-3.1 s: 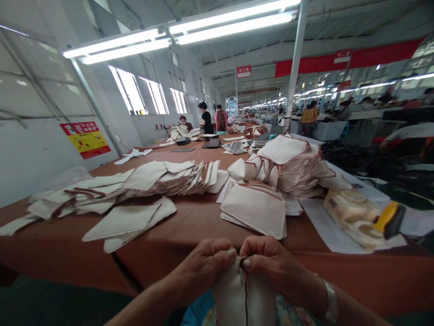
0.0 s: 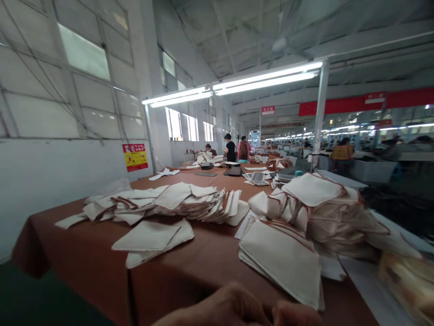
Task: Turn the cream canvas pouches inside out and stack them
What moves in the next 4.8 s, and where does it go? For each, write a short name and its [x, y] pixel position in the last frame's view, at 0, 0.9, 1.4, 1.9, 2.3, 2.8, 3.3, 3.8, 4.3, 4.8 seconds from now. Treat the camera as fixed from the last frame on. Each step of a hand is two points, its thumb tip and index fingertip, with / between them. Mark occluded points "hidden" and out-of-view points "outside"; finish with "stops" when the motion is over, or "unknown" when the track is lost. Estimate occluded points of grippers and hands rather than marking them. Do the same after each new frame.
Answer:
cream canvas pouch with brown trim: hidden [240, 317] outside outside outside outside outside outside outside outside
left hand: outside outside outside [283, 321]/outside [284, 310]/outside [274, 321]/outside [271, 316]/outside outside outside outside

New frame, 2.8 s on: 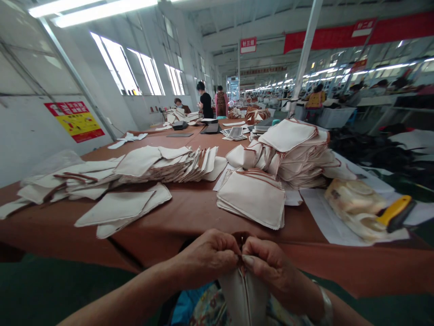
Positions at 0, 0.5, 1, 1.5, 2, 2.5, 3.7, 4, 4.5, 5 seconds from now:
cream canvas pouch with brown trim: [244, 295] [245, 297] [247, 303] [245, 321] outside outside outside outside outside outside
left hand: [237, 265]/[239, 275] [235, 262]/[236, 272] [244, 272]/[238, 277] [255, 283]/[246, 290] [253, 298]/[241, 302] [263, 307]/[248, 314] [238, 289]/[239, 296] [231, 283]/[236, 288] [257, 284]/[234, 302] [261, 292]/[245, 312]
right hand: [244, 260]/[253, 272] [243, 261]/[252, 268] [247, 266]/[250, 274] [263, 296]/[251, 292] [268, 285]/[272, 310] [267, 303]/[273, 317] [263, 292]/[254, 295] [264, 292]/[261, 299] [267, 302]/[270, 307] [265, 301]/[276, 308]

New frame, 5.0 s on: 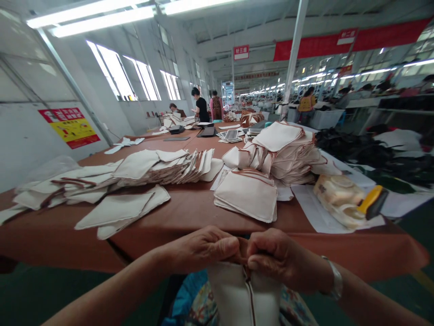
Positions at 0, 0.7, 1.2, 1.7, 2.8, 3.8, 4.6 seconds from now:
cream canvas pouch with brown trim: [244, 292] [236, 251] [265, 169] [277, 135] stops
cream canvas pouch with brown trim: [246, 195] [246, 195] [246, 195] [243, 191] [234, 201] [203, 208] [155, 209]
cream canvas pouch with brown trim: hidden hidden hidden hidden hidden [221, 211] [248, 210]
left hand: [244, 253]/[234, 275] [229, 232]/[229, 239] unknown
right hand: [250, 265]/[259, 272] [236, 262]/[229, 230] unknown

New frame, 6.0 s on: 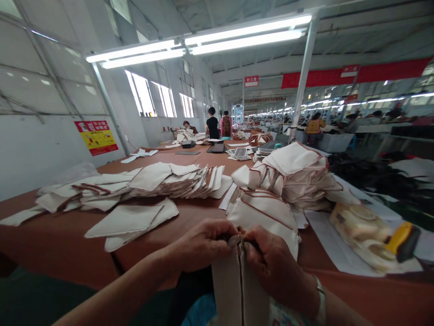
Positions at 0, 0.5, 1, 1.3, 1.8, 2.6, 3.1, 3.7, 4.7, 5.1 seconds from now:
cream canvas pouch with brown trim: [239, 283] [241, 297] [247, 305] [250, 309] [248, 318] outside outside outside [229, 295] [230, 299]
left hand: [232, 254]/[242, 250] [250, 257]/[247, 267] [244, 267]/[244, 276] [244, 266]/[244, 276] [250, 281]/[243, 288] [253, 289]/[247, 299] [254, 292]/[245, 301] [247, 266]/[244, 300] [210, 286]/[205, 287] [239, 301]/[219, 304]
right hand: [249, 246]/[248, 251] [258, 262]/[253, 267] [252, 260]/[257, 273] [247, 266]/[254, 275] [253, 276]/[252, 283] [269, 276]/[263, 288] [270, 298]/[269, 310] [266, 300]/[271, 313] [257, 280]/[278, 282] [240, 298]/[231, 272]

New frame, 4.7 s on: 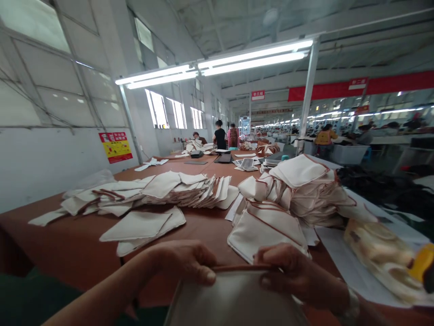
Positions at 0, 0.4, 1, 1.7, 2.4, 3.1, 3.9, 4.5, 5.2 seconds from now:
cream canvas pouch with brown trim: [236, 298] [237, 303] [238, 311] [252, 285] [253, 292] [250, 306] outside outside [262, 325]
left hand: [218, 287]/[213, 290] [245, 303]/[227, 304] [239, 285]/[238, 284] [257, 261]/[251, 269] [253, 265]/[249, 272] [260, 265]/[245, 282] [260, 293]/[248, 303] [264, 300]/[245, 304] [259, 277]/[245, 298]
right hand: [261, 285]/[283, 290] [246, 300]/[237, 277] [254, 286]/[257, 293] [257, 258]/[257, 270] [255, 265]/[259, 275] [264, 282]/[256, 285] [266, 277]/[272, 308] outside/[270, 321] [270, 293]/[277, 311]

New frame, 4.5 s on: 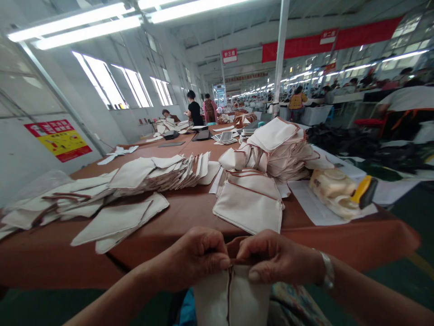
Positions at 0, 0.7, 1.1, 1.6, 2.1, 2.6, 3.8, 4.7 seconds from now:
cream canvas pouch with brown trim: [231, 295] [237, 283] [243, 275] [239, 276] [242, 272] [238, 277] [241, 250] [271, 131]
left hand: [234, 262]/[219, 269] [227, 244]/[218, 264] [226, 275]/[218, 255] [214, 239]/[221, 244] [224, 234]/[225, 240] [220, 242]/[225, 247] [222, 230]/[226, 236] unknown
right hand: [253, 280]/[242, 276] [240, 254]/[249, 265] [243, 236]/[242, 251] [232, 248]/[226, 248] [235, 240]/[228, 240] [231, 246]/[230, 248] [239, 251]/[230, 231] [270, 199]/[270, 195]

